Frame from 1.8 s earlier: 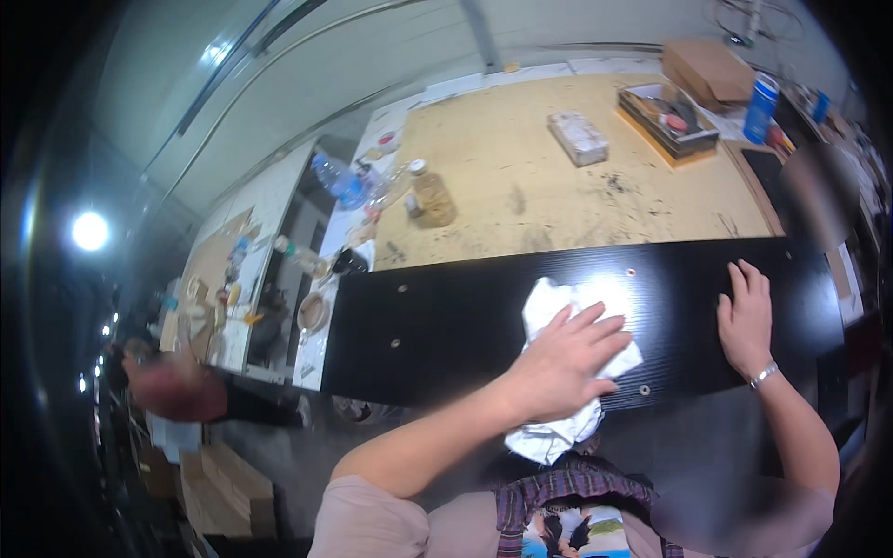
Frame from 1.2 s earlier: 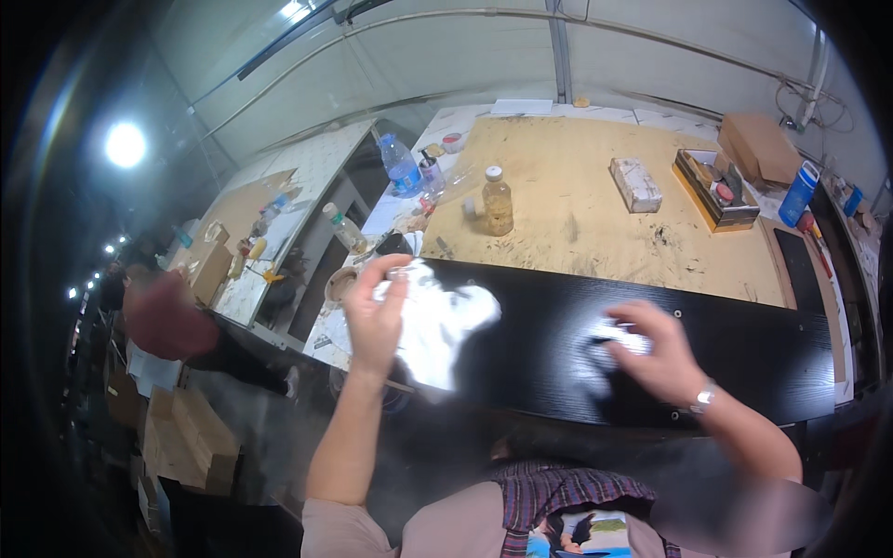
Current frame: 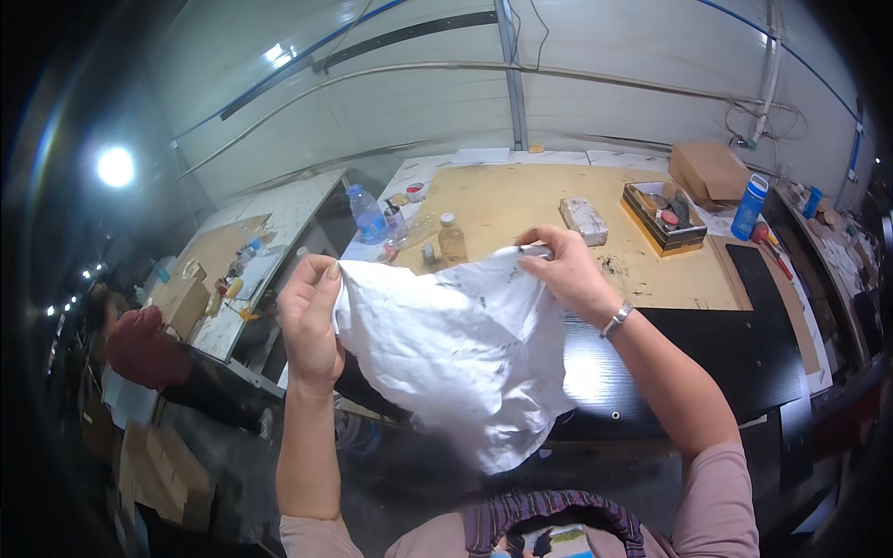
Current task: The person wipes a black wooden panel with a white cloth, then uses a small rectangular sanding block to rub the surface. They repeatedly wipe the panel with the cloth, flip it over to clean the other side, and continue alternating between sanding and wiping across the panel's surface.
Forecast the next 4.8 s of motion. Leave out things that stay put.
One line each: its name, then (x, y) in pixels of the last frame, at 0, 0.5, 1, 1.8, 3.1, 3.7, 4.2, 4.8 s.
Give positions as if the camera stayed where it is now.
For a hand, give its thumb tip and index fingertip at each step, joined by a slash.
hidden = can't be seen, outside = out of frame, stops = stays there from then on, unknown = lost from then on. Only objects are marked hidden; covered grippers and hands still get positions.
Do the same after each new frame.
white cloth: (458, 349) (431, 381) (443, 365) (414, 356) (428, 362) (381, 368) (407, 386) (299, 412)
white-capped bottle of yellowish liquid: (452, 241) (452, 241) (452, 241) (450, 256) (451, 263) (458, 269) (449, 270) (449, 270)
left hand: (332, 269)/(344, 271) (387, 276)/(390, 280) (407, 344)/(413, 336) (383, 335)/(391, 329) (383, 319)/(389, 298) (324, 347)/(331, 316) (345, 356)/(362, 333) (285, 395)/(289, 371)
right hand: (517, 263)/(515, 253) (400, 330)/(409, 336) (446, 278)/(445, 282) (437, 250)/(447, 244) (423, 283)/(427, 270) (455, 270)/(461, 259) (439, 297)/(459, 314) (439, 295)/(466, 312)

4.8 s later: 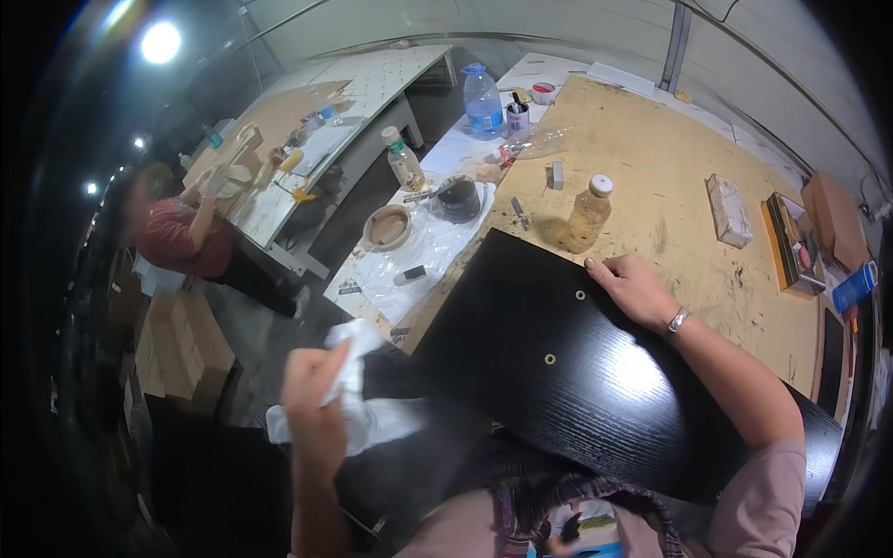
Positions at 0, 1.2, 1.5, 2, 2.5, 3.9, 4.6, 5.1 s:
white cloth: (356, 405) (429, 371) (428, 289) (429, 266) (364, 273) (731, 488) (767, 476) (778, 503)
wide black wooden panel: (628, 379) (628, 379) (628, 379) (628, 379) (628, 379) (628, 379) (748, 424) (743, 427)
left hand: (336, 373)/(347, 341) (413, 339)/(454, 324) (467, 256)/(506, 243) (446, 203)/(471, 188) (335, 221)/(354, 200) (748, 504)/(773, 500) (775, 476)/(796, 467) (765, 515)/(782, 502)
right hand: (586, 261)/(604, 288) (587, 262)/(613, 293) (582, 265)/(605, 294) (585, 264)/(608, 292) (585, 269)/(605, 286) (714, 522)/(731, 508) (808, 505)/(820, 496) (815, 493)/(819, 485)

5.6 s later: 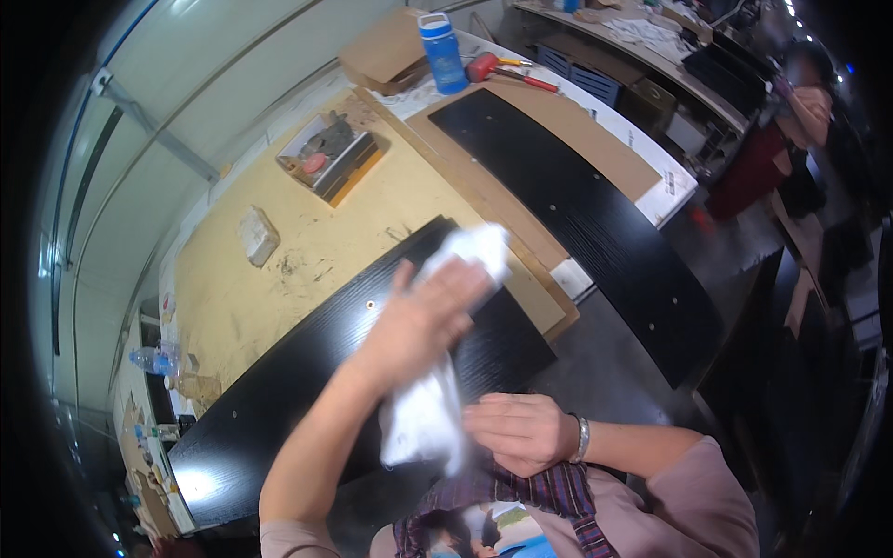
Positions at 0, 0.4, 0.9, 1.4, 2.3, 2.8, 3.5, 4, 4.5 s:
white cloth: (435, 349) (496, 351) (446, 346) (363, 409) (300, 441) (288, 454) stops
wide black wooden panel: (342, 384) (338, 378) (342, 377) (307, 414) stops
left hand: (458, 323)/(484, 281) (496, 369)/(539, 344) (479, 295)/(472, 240) (375, 410)/(342, 367) (290, 418)/(281, 391) (269, 404)/(248, 387) (268, 406)/(247, 390) (266, 406)/(248, 391) (272, 439)/(274, 406)
right hand: (495, 441)/(479, 431) (493, 444)/(480, 437) (498, 431)/(492, 430) (519, 416)/(504, 414) stops

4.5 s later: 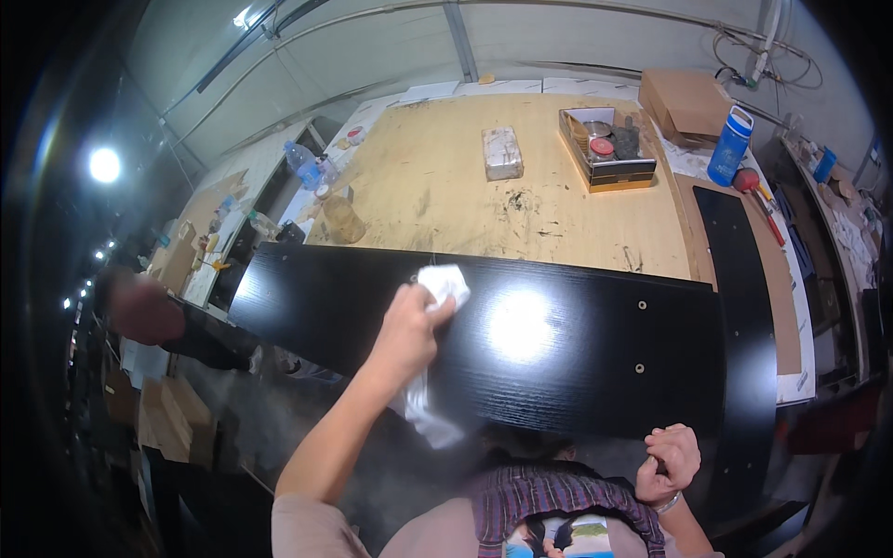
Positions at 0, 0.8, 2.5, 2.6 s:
white cloth: (430, 352) (412, 350) (219, 307) (217, 296)
wide black wooden panel: (477, 338) (482, 336) (377, 310) (378, 309)
left hand: (421, 324)/(456, 301) (415, 311)/(441, 292) (204, 262)/(207, 256) (206, 254)/(211, 248)
right hand: (652, 458)/(653, 450) (592, 429)/(618, 380) (435, 427)/(441, 376) (435, 428)/(436, 377)

